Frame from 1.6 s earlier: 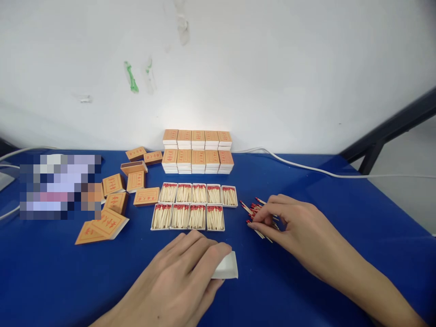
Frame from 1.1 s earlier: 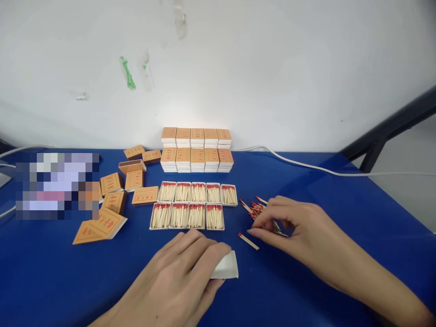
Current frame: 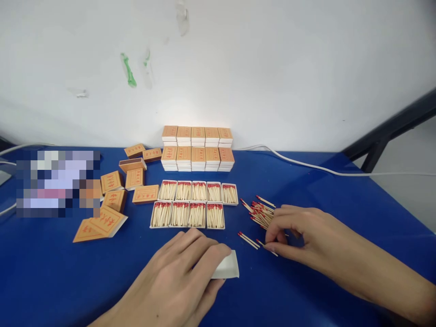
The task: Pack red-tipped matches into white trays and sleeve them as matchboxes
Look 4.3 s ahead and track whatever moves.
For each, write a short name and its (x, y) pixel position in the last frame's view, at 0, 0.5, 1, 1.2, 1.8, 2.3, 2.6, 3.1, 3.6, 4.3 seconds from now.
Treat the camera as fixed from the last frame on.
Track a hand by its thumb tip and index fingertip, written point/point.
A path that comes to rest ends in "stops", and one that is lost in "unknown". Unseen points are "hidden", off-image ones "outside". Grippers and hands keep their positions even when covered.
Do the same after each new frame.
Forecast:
red-tipped match: (267, 248) (249, 237) (249, 237) (249, 237) hidden hidden hidden hidden hidden hidden
red-tipped match: hidden hidden hidden hidden hidden (257, 239) (257, 239) (257, 239) (238, 244) hidden
right hand: (266, 241)/(269, 249) (252, 224)/(255, 236) (269, 223)/(277, 237) (270, 225)/(276, 237) (247, 224)/(252, 235) (256, 217)/(258, 225) (254, 217)/(257, 226) (242, 226)/(250, 241) (247, 245)/(245, 240) (251, 227)/(256, 238)

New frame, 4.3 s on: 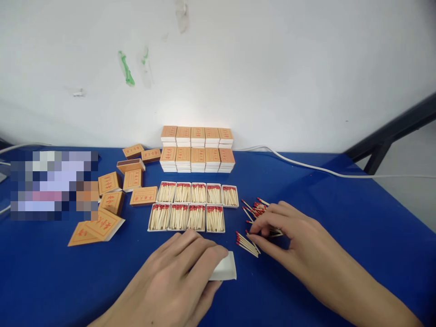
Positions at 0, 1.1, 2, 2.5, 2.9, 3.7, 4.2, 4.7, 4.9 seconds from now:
right hand: (252, 230)/(257, 241) (242, 231)/(245, 235) (245, 219)/(252, 239) (252, 224)/(254, 233) (256, 221)/(256, 226) (263, 223)/(271, 231) (250, 236)/(257, 249) (266, 236)/(269, 239) (254, 230)/(262, 239)

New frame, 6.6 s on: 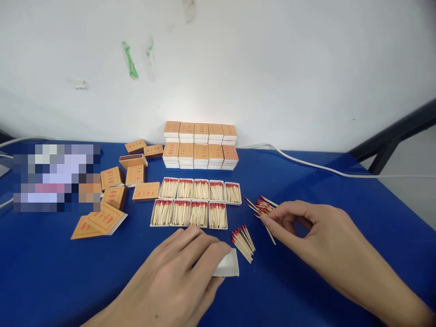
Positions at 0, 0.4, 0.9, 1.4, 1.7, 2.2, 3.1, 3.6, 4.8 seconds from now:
red-tipped match: (270, 234) (261, 236) hidden hidden hidden hidden hidden hidden hidden
right hand: (262, 218)/(267, 228) (267, 234)/(265, 237) (264, 216)/(262, 215) (253, 223)/(253, 232) (265, 212)/(267, 217) (271, 219)/(271, 223) (258, 212)/(256, 216) (252, 214)/(251, 219) (264, 235)/(274, 236)

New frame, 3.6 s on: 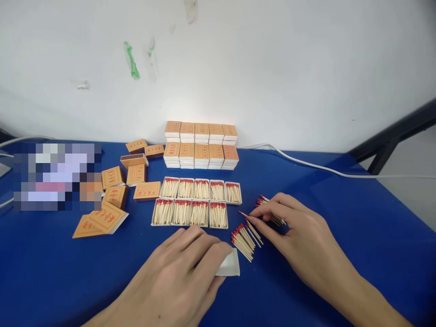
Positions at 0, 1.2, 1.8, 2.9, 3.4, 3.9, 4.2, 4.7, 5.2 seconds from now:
right hand: (253, 213)/(251, 218) (264, 234)/(274, 235) (258, 224)/(255, 232) (263, 207)/(265, 208) (257, 211)/(261, 214) (257, 221)/(256, 228) (267, 211)/(268, 214) (265, 208)/(264, 213) (257, 222)/(260, 229)

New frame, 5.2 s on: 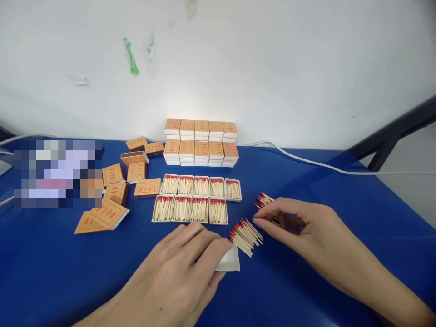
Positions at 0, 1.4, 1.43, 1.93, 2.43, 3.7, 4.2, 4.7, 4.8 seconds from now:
right hand: (257, 217)/(259, 224) (261, 216)/(263, 223) (261, 216)/(262, 224) (263, 212)/(261, 218) (267, 222)/(267, 225) (268, 214)/(270, 219) stops

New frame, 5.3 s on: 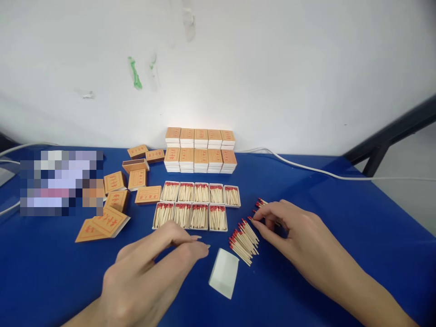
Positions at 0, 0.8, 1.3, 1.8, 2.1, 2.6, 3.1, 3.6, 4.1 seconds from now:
left hand: (189, 250)/(209, 257) (194, 243)/(214, 239) (200, 253)/(217, 251) (191, 262)/(215, 251) (208, 263)/(212, 264) (208, 255)/(202, 277) unknown
right hand: (256, 219)/(255, 224) (256, 224)/(255, 229) (252, 219)/(254, 230) (267, 211)/(266, 212) (266, 215)/(264, 219) (264, 212)/(259, 216) (255, 215)/(257, 227) (266, 214)/(269, 218) (265, 216)/(267, 221)

